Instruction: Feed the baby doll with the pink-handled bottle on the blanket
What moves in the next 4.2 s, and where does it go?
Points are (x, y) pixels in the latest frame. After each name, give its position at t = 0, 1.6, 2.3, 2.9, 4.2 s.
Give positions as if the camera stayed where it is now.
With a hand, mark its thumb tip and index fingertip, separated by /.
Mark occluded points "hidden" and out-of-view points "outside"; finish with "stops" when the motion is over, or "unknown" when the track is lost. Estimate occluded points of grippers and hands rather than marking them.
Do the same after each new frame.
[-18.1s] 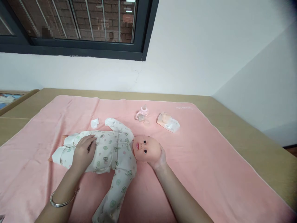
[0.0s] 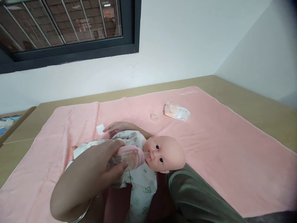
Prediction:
left hand: (124, 155)/(122, 162) (123, 169)/(122, 162) (127, 164)/(123, 161) (127, 162)/(125, 157) (124, 164)/(125, 150)
right hand: (113, 137)/(107, 137) (109, 131)/(109, 135) (115, 133)/(110, 136) (113, 132)/(109, 135) (106, 131)/(103, 132)

